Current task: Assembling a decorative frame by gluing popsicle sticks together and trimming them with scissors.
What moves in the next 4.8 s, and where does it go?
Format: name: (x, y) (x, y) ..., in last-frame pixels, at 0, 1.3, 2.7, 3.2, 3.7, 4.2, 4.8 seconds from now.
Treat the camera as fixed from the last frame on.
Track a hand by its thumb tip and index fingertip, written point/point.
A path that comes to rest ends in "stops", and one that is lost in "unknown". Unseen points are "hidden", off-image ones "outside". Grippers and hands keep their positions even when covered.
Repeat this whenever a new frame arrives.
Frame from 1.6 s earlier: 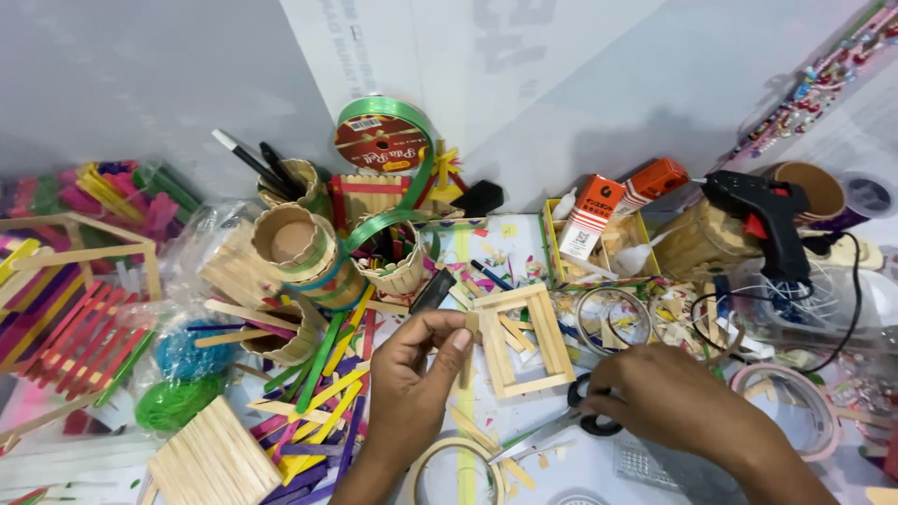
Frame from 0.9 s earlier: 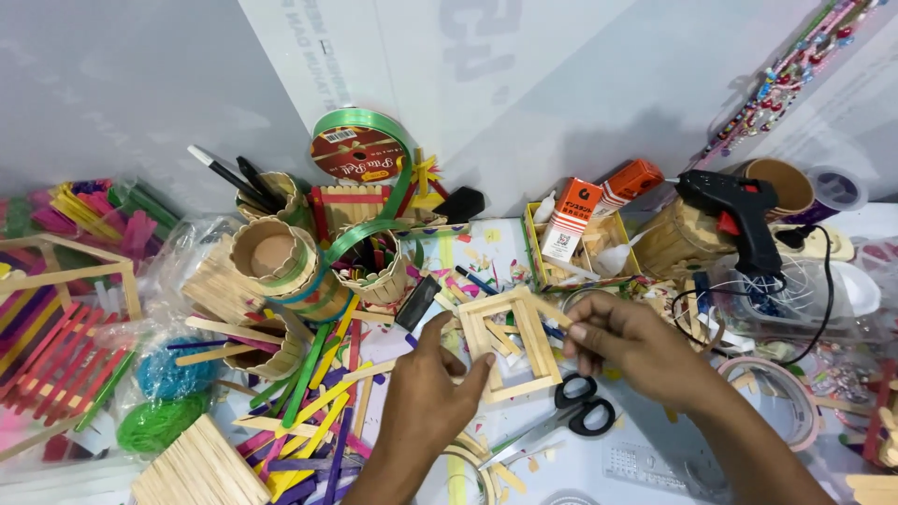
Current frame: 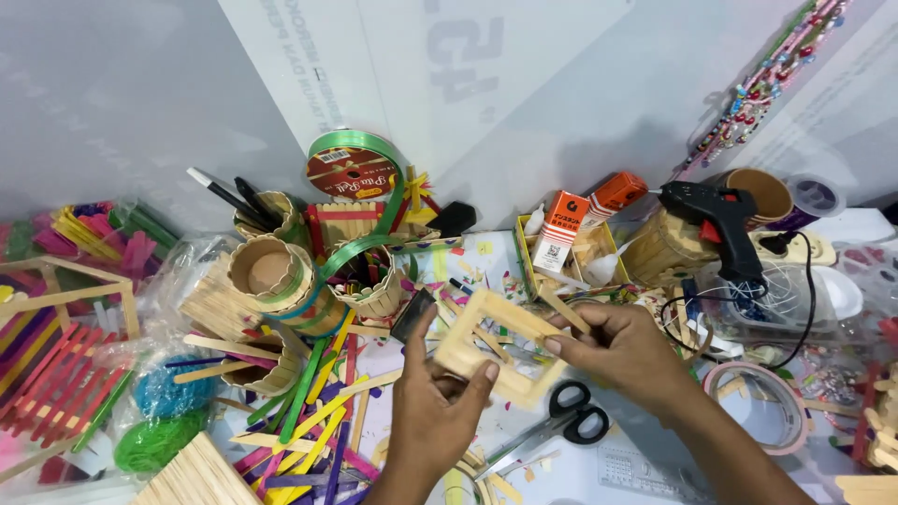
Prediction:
square popsicle-stick frame: (501, 348) (503, 401) (488, 397) (486, 405) stops
plain wooden popsicle stick: (564, 310) (529, 336) (491, 339) (487, 348) (491, 351) stops
left hand: (493, 366)/(429, 305) (486, 366)/(488, 327) (454, 345)/(489, 328) (453, 350)/(488, 344) (458, 354)/(489, 346) stops
right hand: (546, 344)/(565, 359) (531, 363)/(535, 373) (517, 356)/(507, 327) (514, 364)/(505, 334) (517, 365)/(502, 338) stops

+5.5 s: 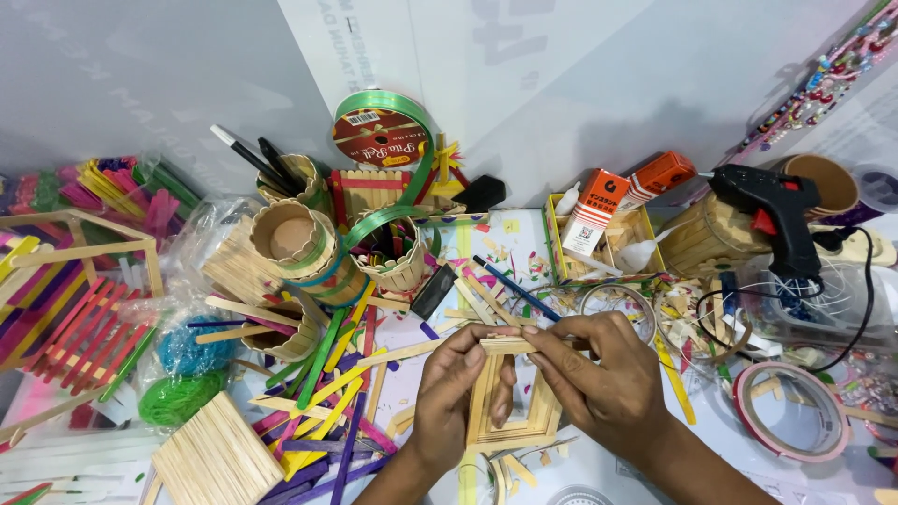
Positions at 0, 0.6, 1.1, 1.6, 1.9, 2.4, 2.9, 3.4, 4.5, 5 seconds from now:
plain wooden popsicle stick: (511, 339) (512, 338) (512, 341) (514, 339) (528, 345) (520, 349) (517, 352) (518, 353) (531, 378) (523, 363)
left hand: (483, 349)/(512, 333) (475, 350)/(508, 318) (477, 349)/(515, 325) (495, 349)/(518, 331) (485, 352)/(519, 380) (471, 364)/(495, 334) (472, 373)/(493, 338) (469, 372)/(493, 338) (481, 414)/(503, 370) (469, 387)/(496, 351)
right hand: (538, 352)/(531, 326) (539, 350)/(532, 325) (539, 355)/(533, 328) (537, 351)/(530, 324) (542, 366)/(559, 327) (564, 368)/(571, 341) (562, 368)/(568, 349) (560, 374)/(574, 353) (583, 383)/(600, 369) (571, 378)/(580, 364)

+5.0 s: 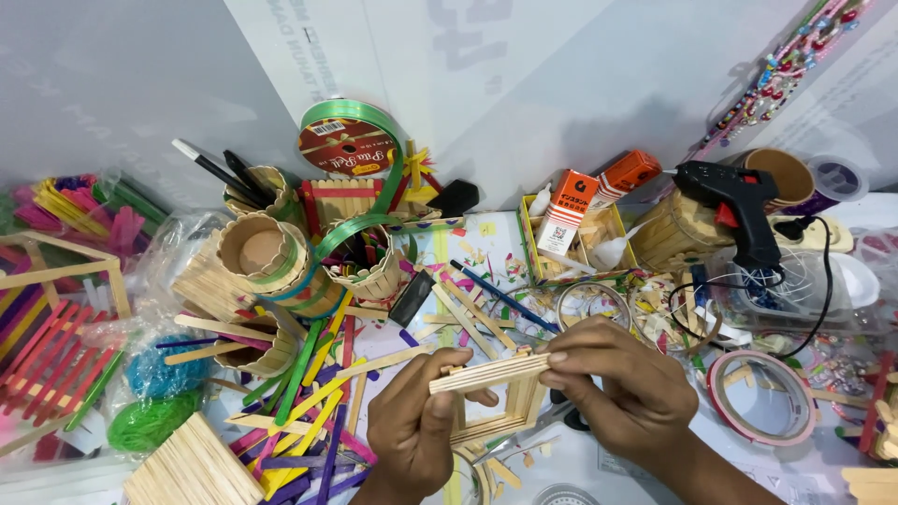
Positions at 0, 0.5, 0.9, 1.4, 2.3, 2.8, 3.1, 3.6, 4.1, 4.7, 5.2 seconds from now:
square popsicle-stick frame: (495, 396) (498, 393) (513, 395) (508, 392) (494, 385) (503, 370) (511, 366) (489, 368) (475, 361) stops
plain wooden popsicle stick: (495, 366) (507, 339) (517, 333) (511, 327) (500, 320) (515, 327) (524, 343) (487, 305) (471, 300) stops
small white glue bottle with long nozzle: (610, 252) (610, 252) (610, 252) (610, 252) (606, 252) (611, 248) (609, 249) (617, 268) (585, 296) stops
left hand: (441, 394)/(470, 356) (448, 342)/(479, 332) (472, 340)/(501, 360) (459, 334)/(492, 363) (450, 327)/(478, 351) (460, 349)/(484, 336) (469, 371)/(479, 337) (432, 320)/(469, 343) (421, 314)/(452, 327) stops
right hand: (543, 379)/(551, 364) (534, 344)/(536, 335) (541, 332)/(546, 328) (551, 307)/(539, 313) (605, 253)/(614, 253) (603, 257)/(620, 240) (602, 258)/(615, 244) (616, 282)/(629, 260) (599, 305)/(584, 281) stops

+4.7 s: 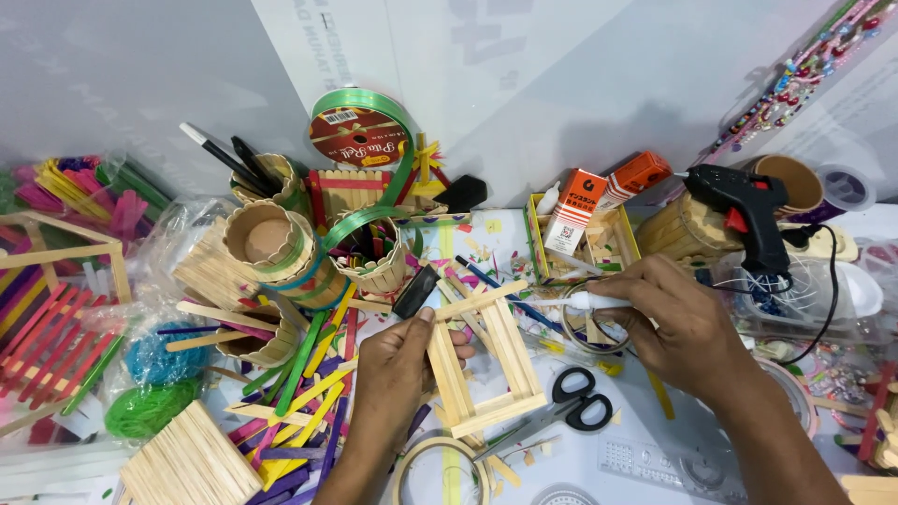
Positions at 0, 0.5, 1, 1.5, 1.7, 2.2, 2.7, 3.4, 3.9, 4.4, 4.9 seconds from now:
square popsicle-stick frame: (484, 361) (486, 361) (486, 362) (490, 361) (501, 366) (519, 378) stops
plain wooden popsicle stick: (481, 299) (483, 299) (483, 300) (488, 297) (505, 304) (523, 321) stops
small white glue bottle with long nozzle: (595, 300) (596, 302) (597, 302) (636, 278) (628, 283) (592, 308) stops
left hand: (431, 311)/(461, 328) (431, 311)/(461, 328) (431, 312)/(463, 332) (434, 312)/(469, 333) (446, 322)/(479, 320) (470, 338)/(499, 337) (470, 337)/(501, 345) (474, 339)/(500, 340) (475, 342)/(496, 332) (478, 340)/(502, 337) (473, 336)/(503, 342)
right hand: (603, 308)/(593, 284) (602, 307)/(593, 288) (607, 306)/(596, 288) (622, 300)/(620, 265) (594, 283)/(595, 294) (548, 316)/(555, 314) stops

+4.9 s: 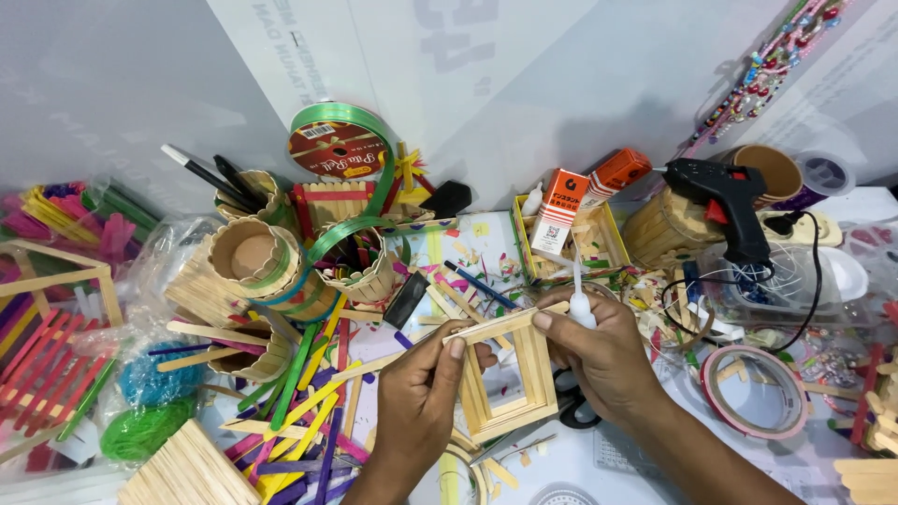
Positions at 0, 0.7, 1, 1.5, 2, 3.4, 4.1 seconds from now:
square popsicle-stick frame: (505, 376) (503, 375) (504, 376) (506, 376) (491, 376) (545, 393) (535, 373)
plain wooden popsicle stick: (511, 321) (507, 319) (508, 320) (513, 323) (490, 307) (522, 326) (504, 313)
small white glue bottle with long nozzle: (581, 310) (579, 312) (578, 313) (584, 312) (610, 310) (588, 298) (586, 329)
left hand: (459, 341)/(490, 345) (453, 339)/(486, 340) (453, 340)/(486, 342) (458, 341)/(493, 354) (427, 323)/(466, 341) (473, 357)/(494, 356) (460, 347)/(482, 349)
right hand: (539, 317)/(541, 313) (534, 315)/(538, 317) (534, 319)/(538, 320) (541, 318)/(544, 315) (568, 317)/(560, 299) (541, 313)/(538, 295) (606, 341)/(559, 302)

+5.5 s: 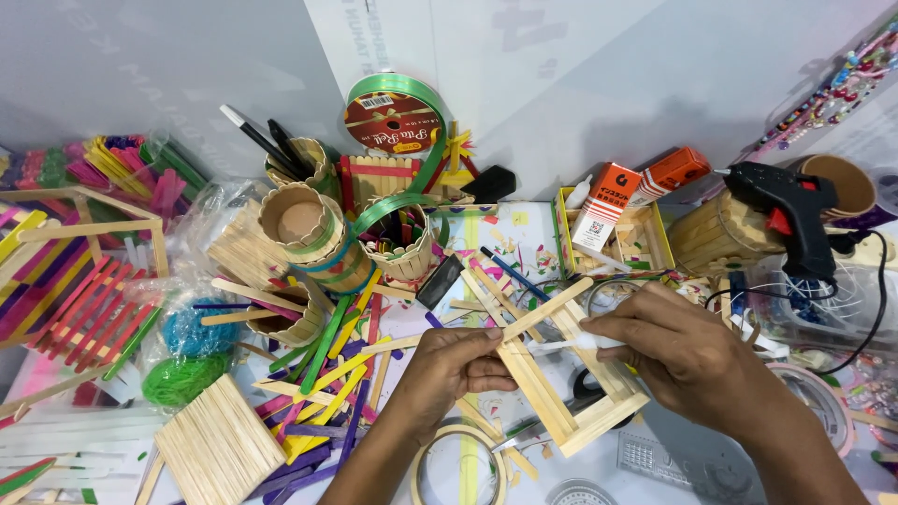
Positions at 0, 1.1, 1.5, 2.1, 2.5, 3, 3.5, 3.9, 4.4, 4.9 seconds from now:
square popsicle-stick frame: (570, 372) (565, 364) (565, 361) (551, 337) (549, 341) (547, 338) (544, 337) (533, 337) (515, 318) (523, 294)
plain wooden popsicle stick: (546, 309) (542, 299) (541, 298) (531, 286) (532, 288) (531, 286) (533, 279) (524, 278) (520, 279) (532, 277)
small white glue bottle with long nozzle: (596, 341) (678, 284) (674, 264) (611, 299) (606, 299) (606, 296) (601, 295) (605, 289) (656, 296) (671, 320)
left hand: (501, 334)/(519, 342) (497, 332)/(514, 333) (497, 330)/(517, 327) (488, 321)/(500, 307) (489, 322)/(497, 305) (489, 322)/(499, 305) (515, 345)/(515, 309) (507, 341)/(508, 302) (511, 341)/(498, 295) (519, 352)/(503, 308)
right hand: (607, 349)/(585, 324) (665, 302)/(664, 265) (663, 283)/(655, 249) (591, 313)/(585, 297) (585, 314)/(577, 295) (585, 314)/(576, 293) (577, 312)/(577, 290) (592, 305)/(577, 285) (648, 313)/(642, 279) (672, 330)/(659, 295)

